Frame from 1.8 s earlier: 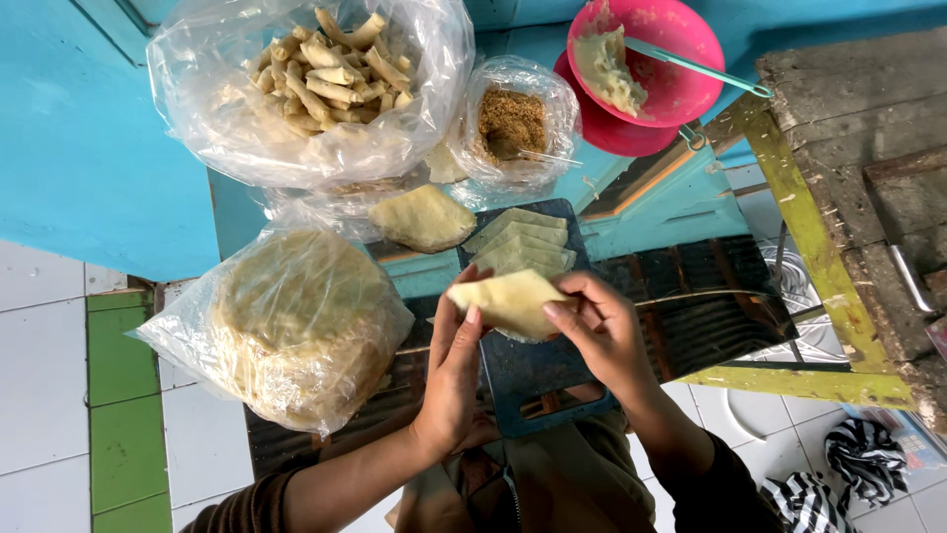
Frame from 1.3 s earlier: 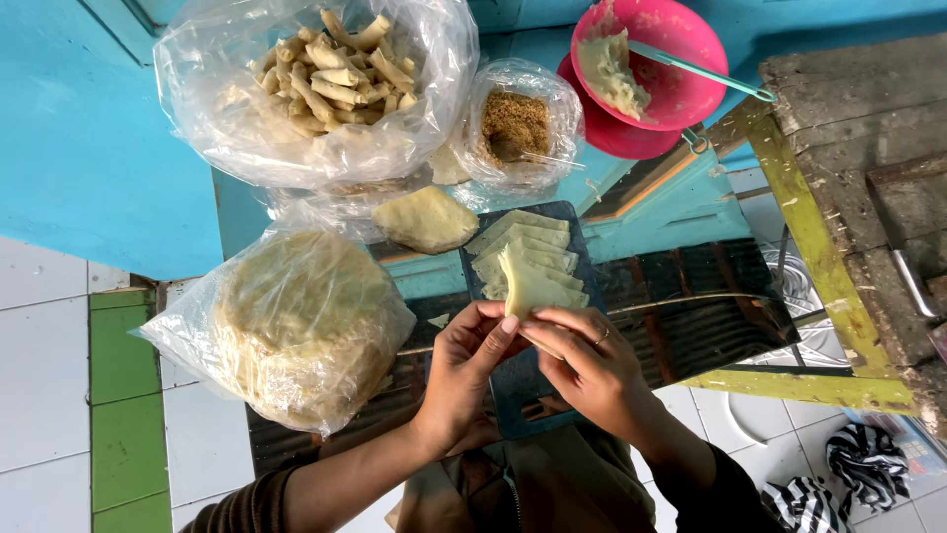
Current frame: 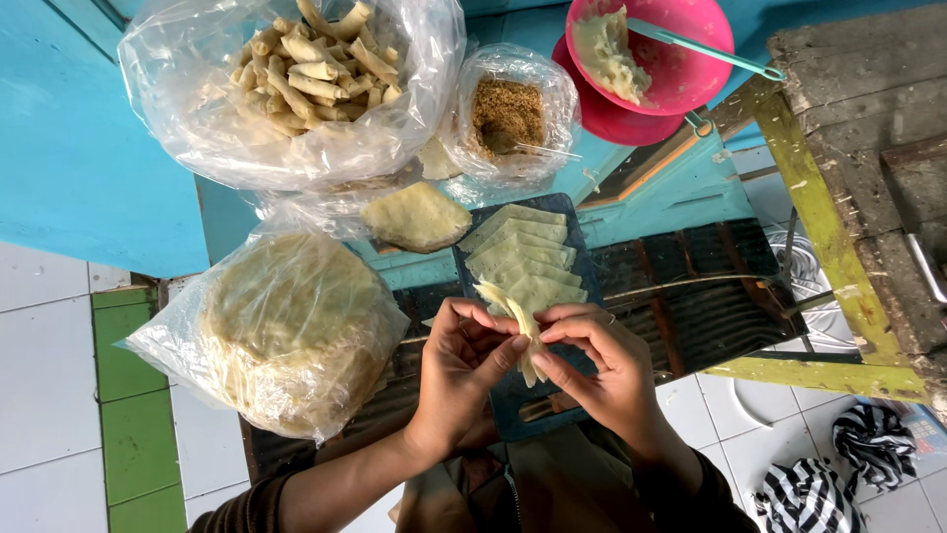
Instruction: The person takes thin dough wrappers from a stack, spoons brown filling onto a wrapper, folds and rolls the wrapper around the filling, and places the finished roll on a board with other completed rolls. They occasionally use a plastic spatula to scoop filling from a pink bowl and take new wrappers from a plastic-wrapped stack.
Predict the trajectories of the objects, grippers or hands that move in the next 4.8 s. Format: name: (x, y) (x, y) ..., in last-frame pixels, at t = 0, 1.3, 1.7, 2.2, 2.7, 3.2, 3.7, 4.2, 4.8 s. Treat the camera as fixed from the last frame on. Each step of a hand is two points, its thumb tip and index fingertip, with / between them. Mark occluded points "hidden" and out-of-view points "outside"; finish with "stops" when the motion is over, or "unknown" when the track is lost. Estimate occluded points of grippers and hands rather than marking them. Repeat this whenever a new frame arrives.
small stack of cut dough wrappers: (518, 326) (520, 332) (518, 332) (526, 333) (516, 348) (462, 348) (474, 356) (482, 353) (529, 348)
thin dough wrapper: hidden hidden hidden hidden (563, 323) (609, 292) (529, 321) (531, 316) (534, 302)
left hand: (517, 343)/(490, 322) (523, 350)/(487, 334) (525, 354)/(488, 334) (528, 365)/(497, 340) (489, 356)/(460, 324) (437, 341)/(409, 315) (461, 341)/(432, 316) (463, 340)/(437, 316) (521, 350)/(511, 317)
right hand: (537, 363)/(544, 335) (542, 349)/(545, 338) (542, 356)/(549, 337) (557, 345)/(550, 337) (601, 302)/(582, 299) (624, 288)/(627, 276) (550, 309)/(550, 293) (544, 312)/(556, 281) (533, 364)/(539, 328)

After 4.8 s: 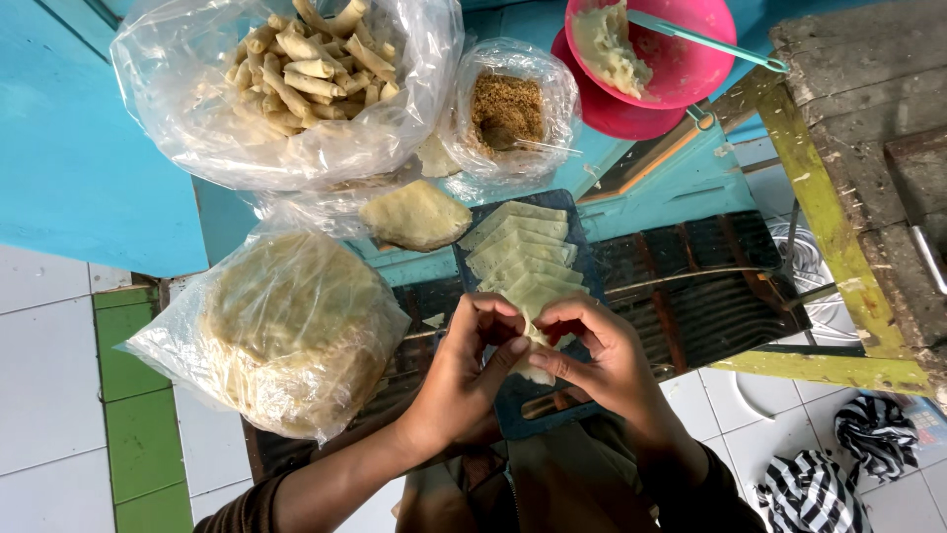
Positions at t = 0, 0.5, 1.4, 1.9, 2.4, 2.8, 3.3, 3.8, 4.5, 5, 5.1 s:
small stack of cut dough wrappers: (531, 346) (521, 356) (493, 321) (432, 306) (450, 310) (455, 310) (523, 332) (536, 333) (543, 325) (538, 328) (535, 328)
thin dough wrapper: hidden (563, 343) (611, 302) (513, 351) (538, 337) (540, 332) hidden hidden hidden hidden hidden
small torn dough scrap: hidden hidden hidden hidden hidden hidden hidden (558, 301) (606, 231) stops
left hand: (523, 348)/(512, 315) (509, 340)/(508, 314) (493, 322)/(483, 294) (429, 309)/(396, 284) (456, 311)/(426, 281) (469, 311)/(438, 281) (514, 335)/(504, 293) (522, 338)/(510, 289) (484, 298)/(505, 278) (514, 327)/(498, 267) (511, 327)/(493, 268)
right hand: (535, 362)/(541, 325) (576, 337)/(573, 309) (649, 287)/(649, 268) (549, 344)/(541, 329) (568, 322)/(569, 301) (569, 317)/(574, 290) (537, 352)/(543, 316) (580, 303)/(575, 295) (607, 264)/(611, 251) (525, 353)/(529, 331) (524, 363)/(530, 336)

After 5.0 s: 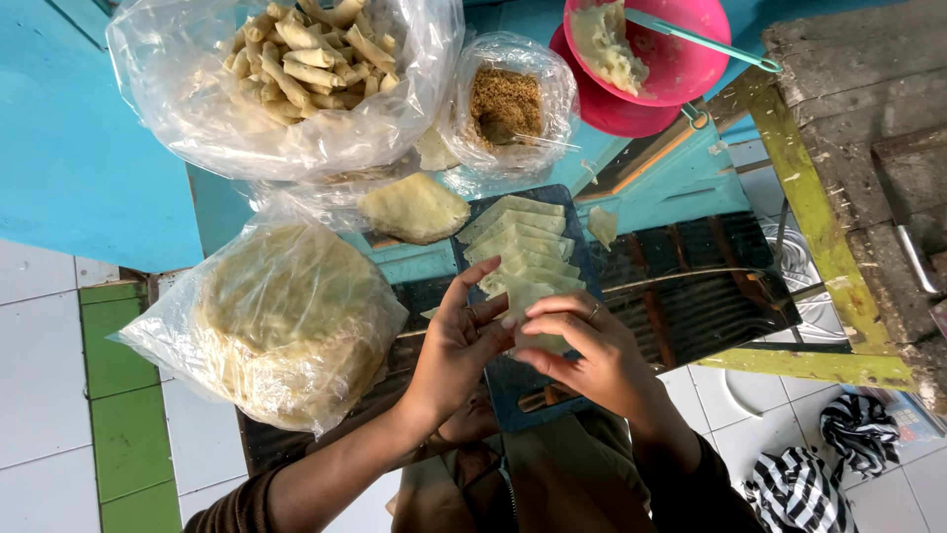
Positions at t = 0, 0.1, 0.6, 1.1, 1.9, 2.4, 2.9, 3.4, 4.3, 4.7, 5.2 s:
small stack of cut dough wrappers: (534, 321) (531, 321) (536, 316) (525, 329) (454, 261) (476, 272) (515, 295) (547, 352) (566, 372) (637, 250) (633, 240)
thin dough wrapper: hidden hidden hidden (585, 305) (523, 354) (540, 339) (554, 342) stops
left hand: (511, 321)/(495, 262) (508, 320)/(489, 262) (519, 333)/(494, 261) (487, 342)/(508, 286) (440, 292)/(448, 246) (468, 302)/(476, 265) (508, 339)/(503, 281) (537, 364)/(532, 300) (553, 388)/(544, 328) (527, 348)/(524, 315) (496, 309)/(496, 293)
right hand: (521, 347)/(526, 324) (520, 357)/(527, 329) (541, 330)/(535, 322) (632, 268)/(628, 265) (564, 348)/(567, 340) (573, 337)/(567, 321) (588, 346)/(593, 311) (585, 348)/(544, 323) (576, 361)/(569, 347) (634, 228)/(631, 214) (682, 42)/(703, 11)

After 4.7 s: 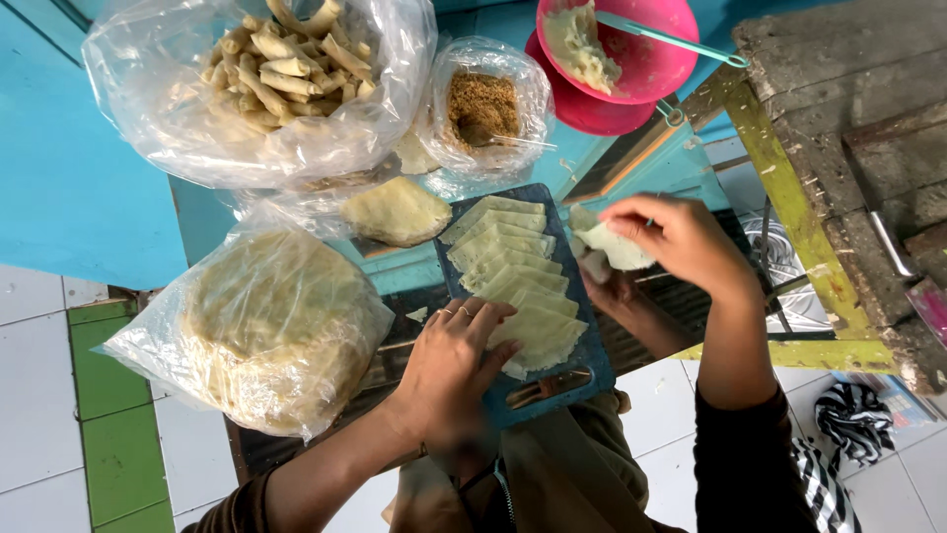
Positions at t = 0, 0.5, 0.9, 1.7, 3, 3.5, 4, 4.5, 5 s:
turquoise plastic spatula: (658, 36) (671, 28) (672, 33) (693, 54) (677, 30) (658, 171) (609, 268) (655, 254) (601, 278)
left hand: (514, 345)/(510, 313) (482, 308)/(481, 292) (482, 317)/(484, 302) (474, 317)/(475, 304) (480, 321)/(482, 306) (499, 331)/(477, 258) (506, 333)/(498, 268) (507, 332)/(497, 265) (510, 330)/(481, 261)
right hand: (615, 224)/(611, 210) (653, 42)/(671, 12) (664, 50)/(665, 36) (695, 57)/(670, 56) (677, 44)/(664, 32) (641, 228)/(636, 211) (616, 291)/(604, 280) (666, 286)/(644, 265) (609, 295)/(600, 278)

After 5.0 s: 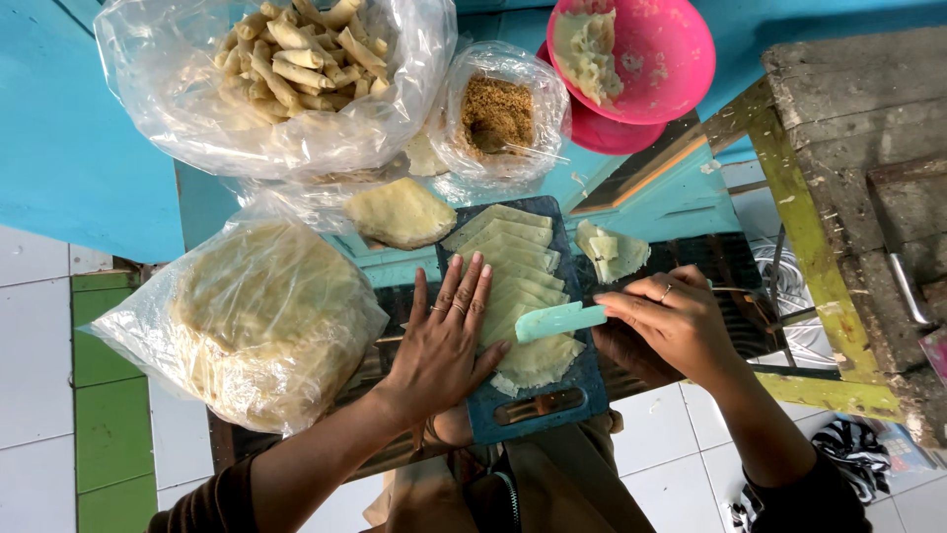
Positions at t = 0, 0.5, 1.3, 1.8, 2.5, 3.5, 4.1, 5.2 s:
turquoise plastic spatula: (599, 314) (584, 283) (575, 250) (572, 222) (587, 236) (603, 235) (575, 278) (572, 236)
right hand: (610, 315)/(602, 298) (592, 286)/(586, 272) (580, 250)/(579, 236) (579, 220)/(578, 210) (610, 230)/(597, 238) (627, 244)/(627, 225) (587, 292)/(592, 271) (583, 235)/(584, 222)

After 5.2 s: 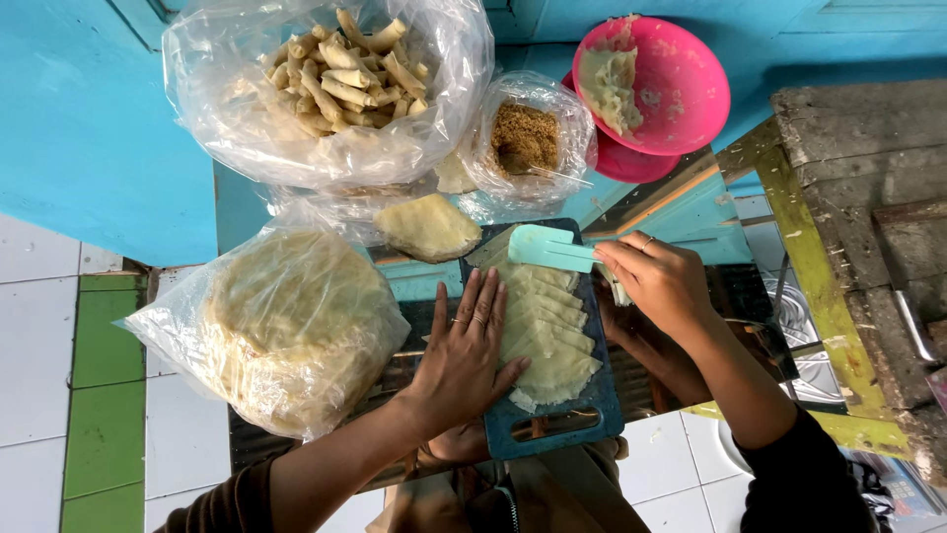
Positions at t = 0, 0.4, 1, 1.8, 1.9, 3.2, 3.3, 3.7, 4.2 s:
turquoise plastic spatula: (589, 258) (601, 237) (632, 243) (685, 127) (687, 133) (605, 254) (623, 246) (583, 239) (585, 240)
right hand: (600, 257)/(602, 244) (614, 237)/(615, 229) (647, 243)/(649, 233) (697, 128)/(699, 125) (701, 132)/(702, 132) (636, 273)/(616, 251) (657, 261)/(636, 243) (596, 239)/(589, 222) (603, 241)/(598, 226)

